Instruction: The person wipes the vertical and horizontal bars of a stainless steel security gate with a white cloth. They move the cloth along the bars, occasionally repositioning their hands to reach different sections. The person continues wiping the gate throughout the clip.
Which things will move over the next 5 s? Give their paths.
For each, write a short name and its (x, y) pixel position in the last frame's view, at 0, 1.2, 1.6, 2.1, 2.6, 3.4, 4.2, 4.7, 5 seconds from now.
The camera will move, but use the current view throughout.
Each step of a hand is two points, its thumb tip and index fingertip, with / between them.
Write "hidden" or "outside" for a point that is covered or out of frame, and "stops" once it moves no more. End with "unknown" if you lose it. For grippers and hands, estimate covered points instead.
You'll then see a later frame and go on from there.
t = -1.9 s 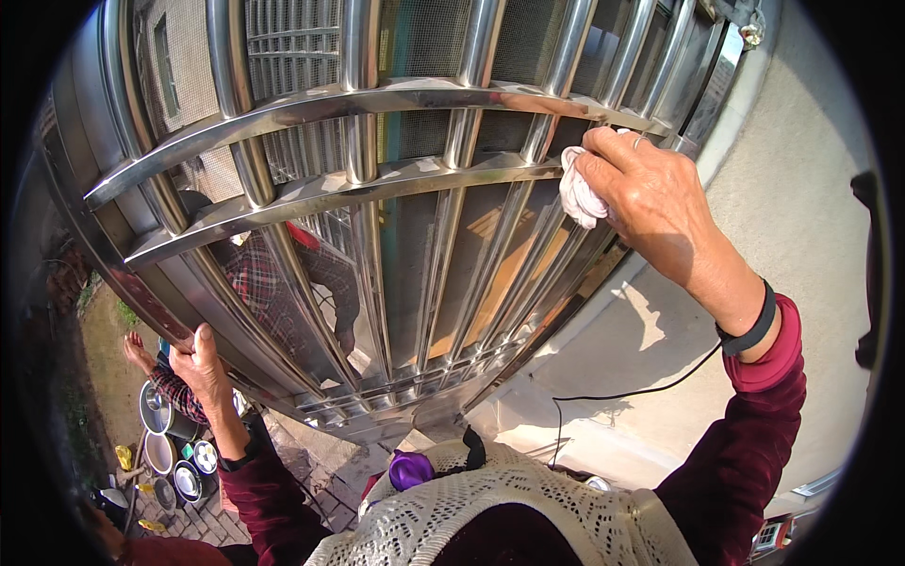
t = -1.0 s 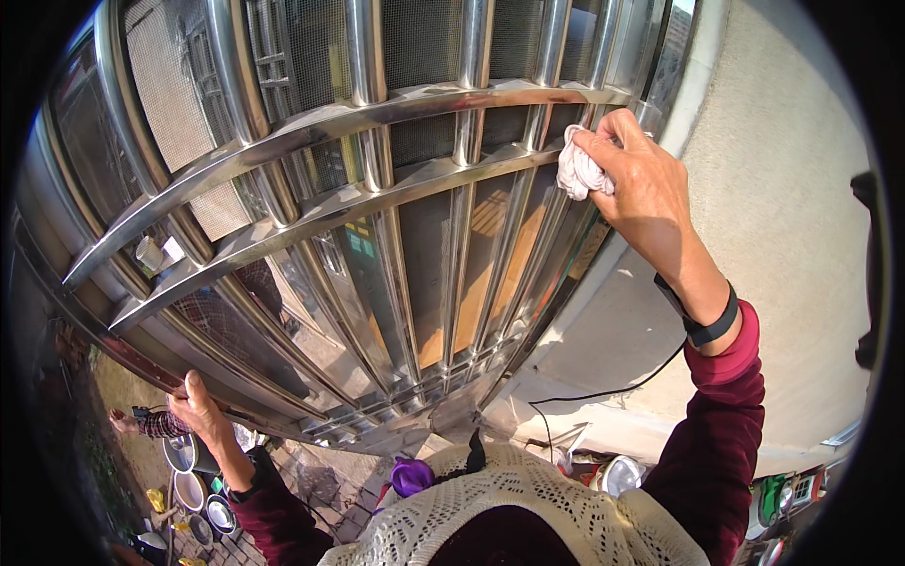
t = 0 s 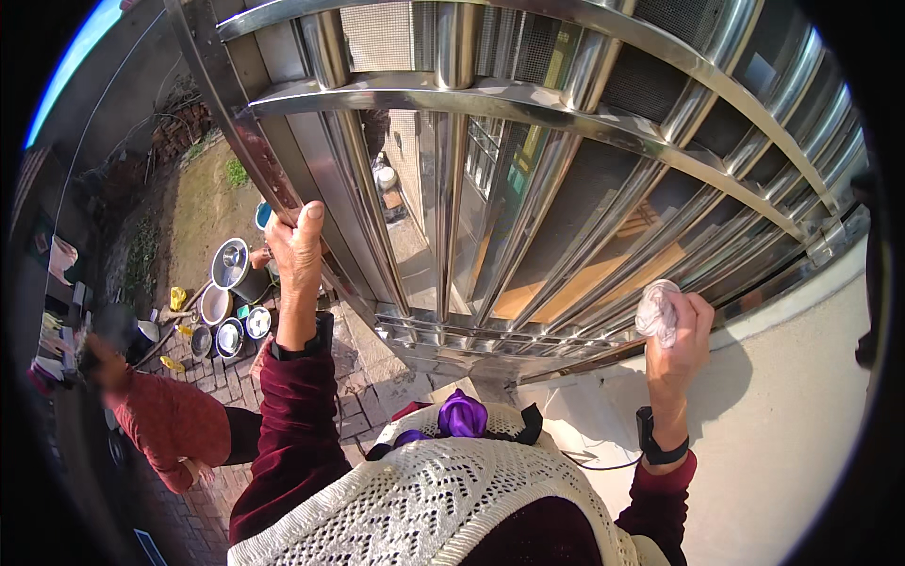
white cloth: (656, 311) (631, 307) (585, 326) (619, 258) (521, 326) (569, 237) (634, 272) (742, 203) (687, 247)
stainless steel barred gate: (530, 198) (495, 200) (539, 189) (538, 187) (543, 183) (521, 178) (508, 170) (516, 164) (514, 161)
left hand: (309, 198)/(302, 235) (318, 210)/(325, 204) (299, 216)/(321, 226) (290, 228)/(316, 208) (294, 226)/(323, 216) (311, 218)/(327, 234) stops
right hand: (656, 323)/(671, 295) (622, 303)/(644, 284) (586, 326)/(603, 301) (603, 247)/(642, 230) (537, 331)/(529, 314) (556, 243)/(563, 214) (631, 265)/(651, 245) (739, 205)/(761, 166) (690, 238)/(714, 214)

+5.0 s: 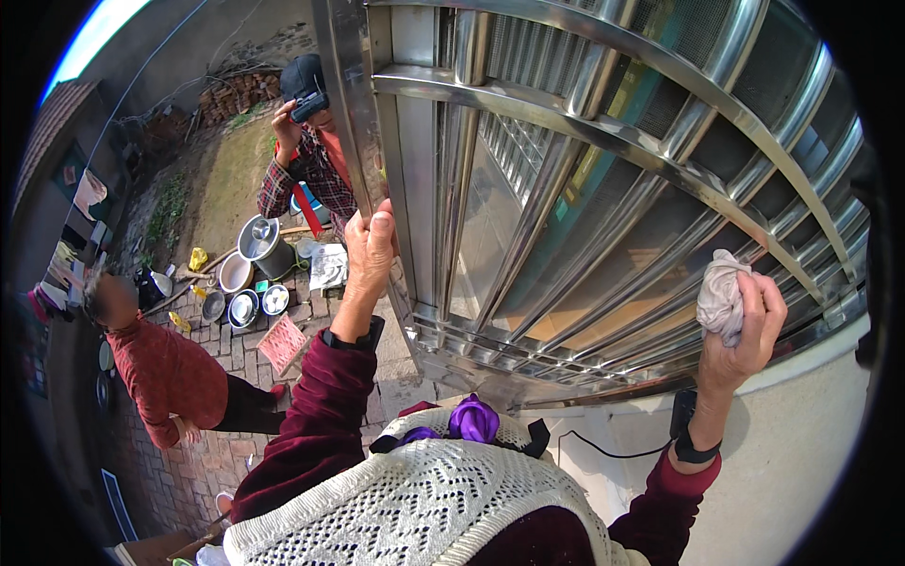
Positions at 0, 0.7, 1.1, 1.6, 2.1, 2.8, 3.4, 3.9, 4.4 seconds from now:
white cloth: (723, 296) (745, 302) (800, 302) (841, 296) (822, 253) (826, 254) (826, 261) (833, 275) (804, 236)
stainless steel barred gate: (580, 191) (588, 229) (578, 212) (583, 204) (571, 208) (578, 213) (581, 216) (574, 212) (581, 219)
left hand: (382, 206)/(390, 224) (332, 212)/(351, 187) (328, 211)/(348, 187) (329, 213)/(350, 190) (336, 213)/(356, 197) (336, 211)/(355, 197) (339, 215)/(363, 207) (340, 214)/(359, 203) (346, 219)/(371, 207)
right hand: (725, 288)/(750, 269) (745, 298)/(775, 287) (791, 296)/(824, 288) (832, 289)/(858, 285) (817, 269)/(840, 239) (831, 274)/(837, 247) (832, 282)/(836, 246) (831, 289)/(834, 248) (814, 259)/(816, 222)

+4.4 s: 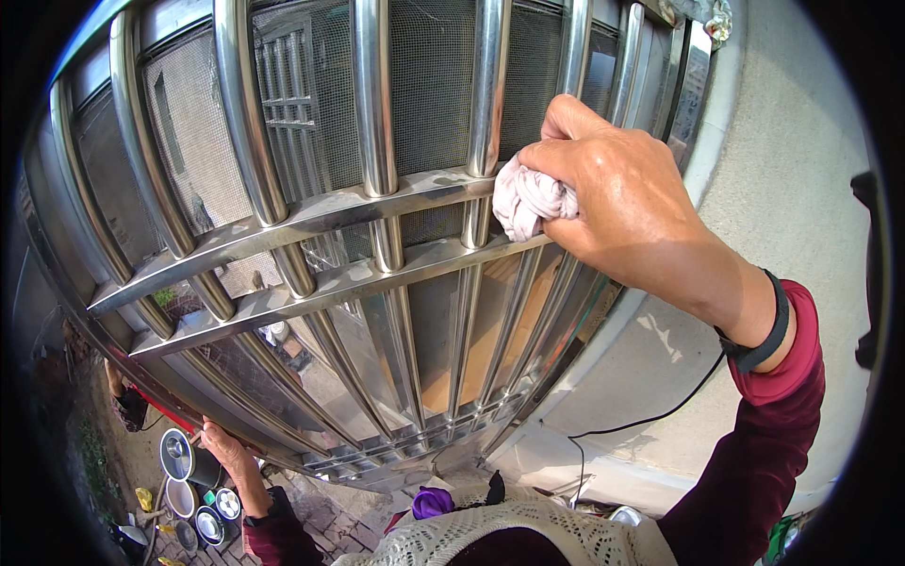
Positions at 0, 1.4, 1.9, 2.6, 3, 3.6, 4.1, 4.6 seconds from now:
white cloth: (529, 198) (597, 238) (552, 264) (576, 250) (572, 254) (564, 257) (607, 253) (600, 285)
stainless steel barred gate: (375, 308) (363, 312) (361, 303) (357, 308) (354, 310) (352, 312) (352, 310) (363, 306)
left hand: (204, 426)/(218, 403) (202, 423)/(209, 402) (195, 426)/(197, 395) (193, 428)/(204, 399) (195, 425)/(195, 397) stops
right hand: (558, 206)/(535, 172) (597, 250)/(601, 200) (562, 275)/(567, 223) (579, 264)/(578, 206) (580, 275)/(574, 213) (569, 272)/(561, 210) (619, 272)/(624, 210) (589, 284)/(613, 235)

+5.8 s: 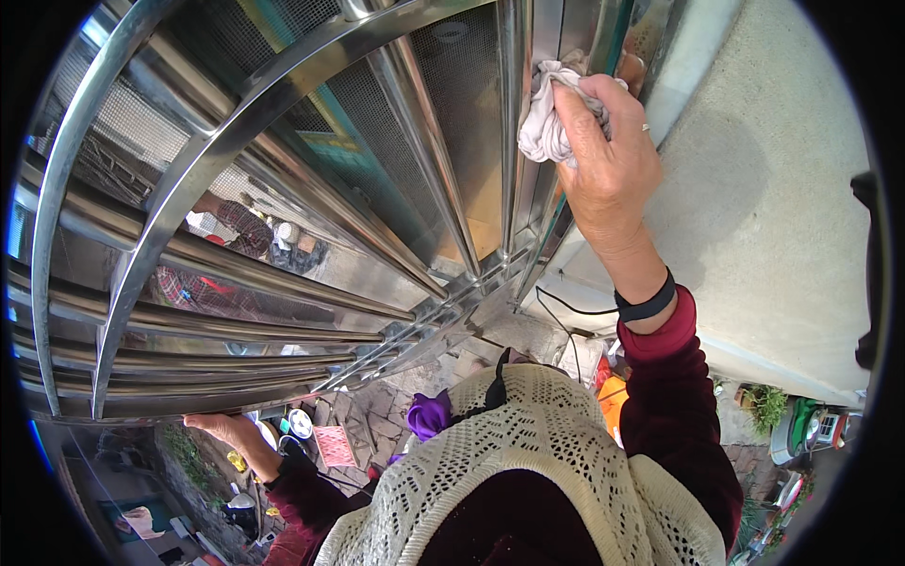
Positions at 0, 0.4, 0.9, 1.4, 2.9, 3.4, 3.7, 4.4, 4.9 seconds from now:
white cloth: (553, 116) (524, 235) (581, 109) (527, 244) (502, 279) (513, 265) (493, 284) (476, 299) (488, 295)
stainless steel barred gate: (290, 191) (291, 181) (302, 181) (311, 189) (327, 224) (311, 253) (325, 234) (310, 190) (353, 246)
left hand: (182, 423)/(177, 386) (183, 421)/(176, 386) (183, 422)/(177, 387) (181, 425)/(179, 389) (193, 431)/(187, 393) (206, 426)/(200, 389) (192, 430)/(196, 396) (184, 424)/(182, 389) (183, 429)/(176, 391)
right hand: (560, 115)/(556, 91) (535, 239)/(533, 220) (587, 128)/(588, 85) (538, 246)/(533, 224) (510, 287)/(503, 254) (518, 273)/(515, 245) (503, 297)/(498, 260) (481, 301)/(483, 259) (488, 297)/(487, 258)

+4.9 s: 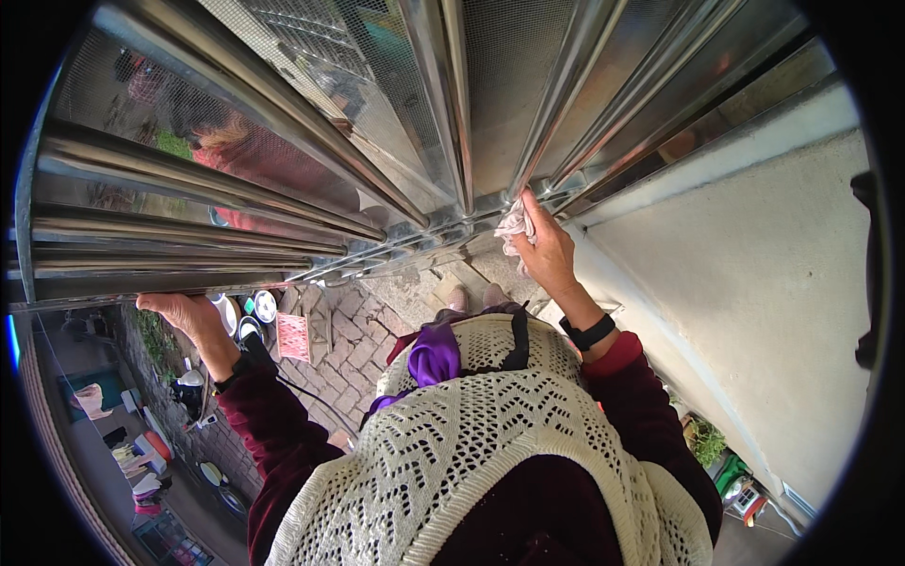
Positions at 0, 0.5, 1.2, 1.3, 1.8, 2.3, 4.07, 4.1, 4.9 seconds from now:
white cloth: (515, 226) (531, 209) (548, 213) (544, 219) (542, 210) (517, 251) (459, 231) (458, 230) (419, 247)
stainless steel barred gate: (382, 127) (406, 117) (349, 99) (341, 107) (326, 116) (375, 120) (352, 133) (350, 134) (352, 140)
left hand: (134, 308)/(137, 260) (136, 307)/(135, 261) (152, 304)/(155, 257) (155, 300)/(166, 253) (167, 296)/(180, 249) (142, 307)/(150, 256) stops
right hand: (513, 229)/(527, 187) (530, 229)/(534, 184) (552, 224)/(563, 190) (547, 223)/(553, 196) (548, 227)/(557, 185) (521, 261)/(533, 225) (457, 253)/(455, 209) (458, 252)/(456, 209) (432, 259)/(419, 223)

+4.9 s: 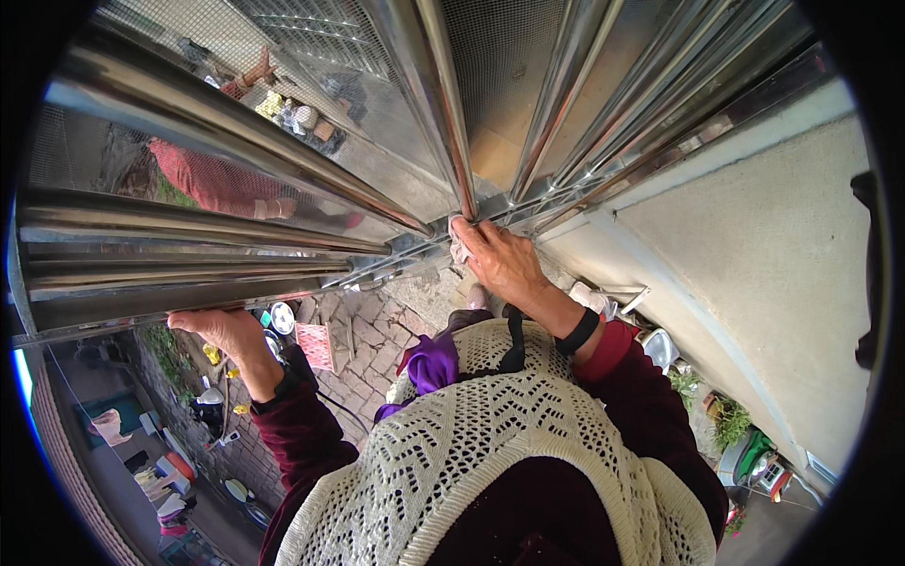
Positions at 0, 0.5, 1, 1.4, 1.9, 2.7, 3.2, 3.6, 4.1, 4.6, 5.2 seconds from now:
white cloth: (460, 242) (458, 242) (462, 240) (459, 243) (525, 252) (584, 225) (611, 207) (614, 211) (616, 206) (610, 215) (623, 208)
stainless steel barred gate: (382, 134) (381, 124) (374, 117) (374, 122) (410, 111) (443, 108) (409, 152) (417, 157) (425, 158) (437, 132) (423, 148)
left hand: (167, 325)/(168, 277) (173, 326)/(175, 279) (180, 323)/(184, 276) (183, 324)/(182, 278) (181, 326)/(177, 277) (193, 314)/(190, 266) (193, 316)/(197, 265) (188, 311)/(189, 262) (187, 323)/(190, 277) (203, 323)/(205, 280) (225, 291)/(239, 282)
right hand: (473, 253)/(459, 217) (472, 253)/(458, 219) (477, 250)/(458, 219) (478, 258)/(455, 224) (533, 265)/(524, 224) (590, 234)/(586, 193) (620, 216)/(611, 177) (623, 215)/(610, 180) (624, 212)/(612, 179) (614, 218)/(604, 184) (627, 212)/(624, 177)

